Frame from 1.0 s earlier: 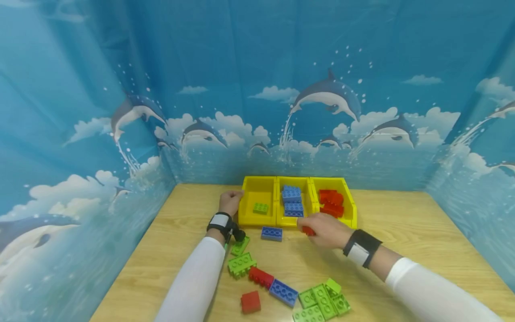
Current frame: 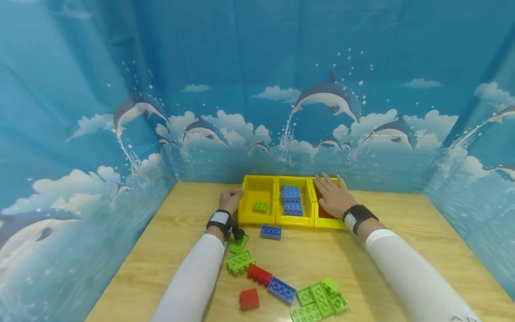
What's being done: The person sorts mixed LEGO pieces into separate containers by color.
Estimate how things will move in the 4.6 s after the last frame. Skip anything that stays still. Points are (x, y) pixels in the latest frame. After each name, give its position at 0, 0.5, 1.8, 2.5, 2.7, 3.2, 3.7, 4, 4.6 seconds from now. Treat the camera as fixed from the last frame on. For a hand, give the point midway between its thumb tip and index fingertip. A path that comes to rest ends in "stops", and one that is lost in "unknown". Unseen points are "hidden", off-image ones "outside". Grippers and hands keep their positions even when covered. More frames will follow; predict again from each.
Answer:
green brick: (306, 296) (306, 296) (306, 296) (306, 296) (306, 296) (308, 295) (309, 285) (299, 246) hidden
right hand: (316, 189) (321, 270) (253, 204) (252, 201) (259, 215) (301, 292) (309, 288) (295, 252) (252, 210)

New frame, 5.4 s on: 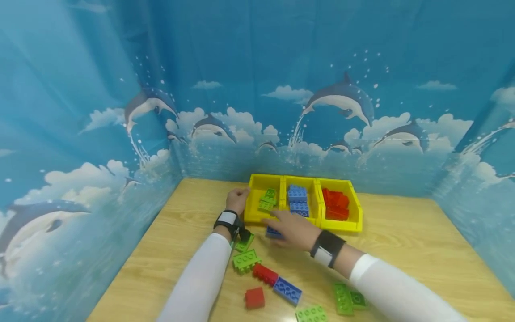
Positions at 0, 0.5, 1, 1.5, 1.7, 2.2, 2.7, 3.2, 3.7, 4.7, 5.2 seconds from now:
long green brick: (344, 299) (344, 299) (320, 273) hidden hidden hidden (270, 198) stops
long blue brick: (274, 233) (274, 233) (274, 233) (274, 233) (274, 233) (274, 233) (280, 243) (288, 255) (303, 233) (303, 215) (303, 206)
right hand: (266, 231) (323, 285) (310, 279) (267, 221) (258, 207) (255, 204) (265, 236) (280, 254) (294, 236) (285, 208) (328, 277)

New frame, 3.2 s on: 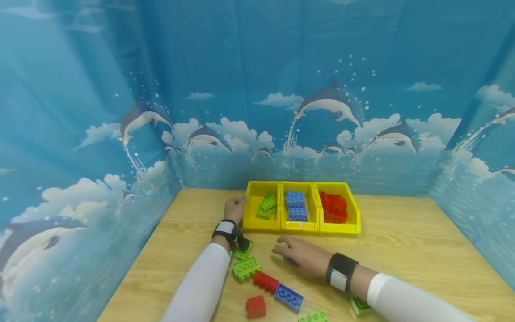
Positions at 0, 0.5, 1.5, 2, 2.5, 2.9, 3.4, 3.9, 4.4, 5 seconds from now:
long blue brick: (287, 259) (301, 237) (300, 218) (300, 210) stops
small green brick: (360, 306) (360, 306) (360, 306) (360, 306) (351, 288) (308, 241) (271, 198) hidden hidden hidden
long blue brick: (289, 298) (289, 298) (289, 298) (289, 298) (289, 298) (289, 298) (289, 298) (289, 298) (286, 294) (305, 256)
right hand: (279, 259) (292, 240) (283, 212) (328, 280) (345, 295) (295, 248) (247, 215) (251, 227) (273, 289) (302, 259)

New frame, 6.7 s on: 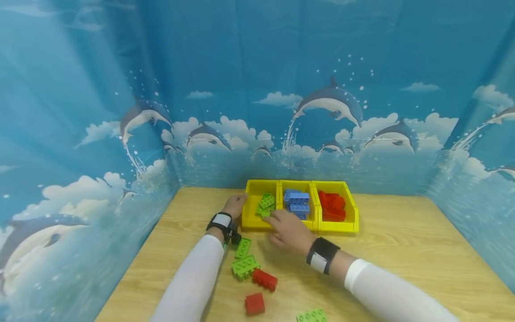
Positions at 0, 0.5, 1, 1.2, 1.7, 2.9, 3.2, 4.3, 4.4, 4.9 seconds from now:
long red brick: (265, 279) (262, 276) (297, 243) (306, 234) hidden hidden hidden hidden hidden hidden
right hand: (263, 227) (255, 276) (291, 247) (295, 238) (324, 193) (311, 194) (253, 272) (311, 243) (318, 223) (309, 190)

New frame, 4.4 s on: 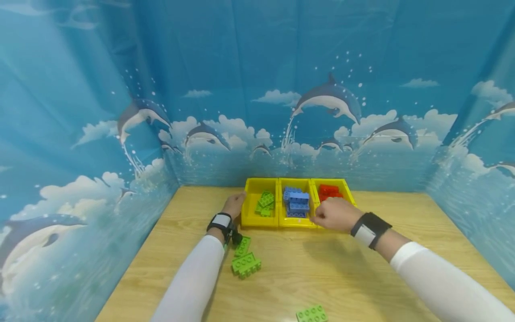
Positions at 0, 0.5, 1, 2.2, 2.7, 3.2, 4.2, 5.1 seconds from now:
long green brick: (311, 315) (311, 315) (311, 315) (299, 292) hidden hidden hidden hidden
long green brick: (242, 247) (242, 247) (242, 247) (242, 247) (242, 247) (242, 247) (242, 247) (245, 229)
left hand: (243, 197) (244, 198) (243, 196) (244, 197) (244, 194) (244, 193) (239, 200) (250, 233)
right hand: (317, 221) (308, 188) (309, 193) (293, 296) (258, 214) (252, 207) (352, 193) (351, 196)

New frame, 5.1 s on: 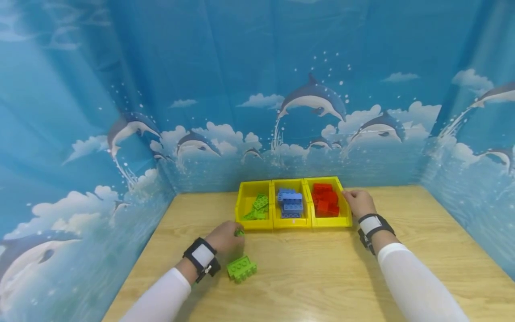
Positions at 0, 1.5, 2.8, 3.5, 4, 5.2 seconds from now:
long green brick: (238, 266) (238, 266) (256, 231) hidden hidden hidden
left hand: (243, 236) (264, 218) (262, 239) (263, 198) (267, 196) (248, 272)

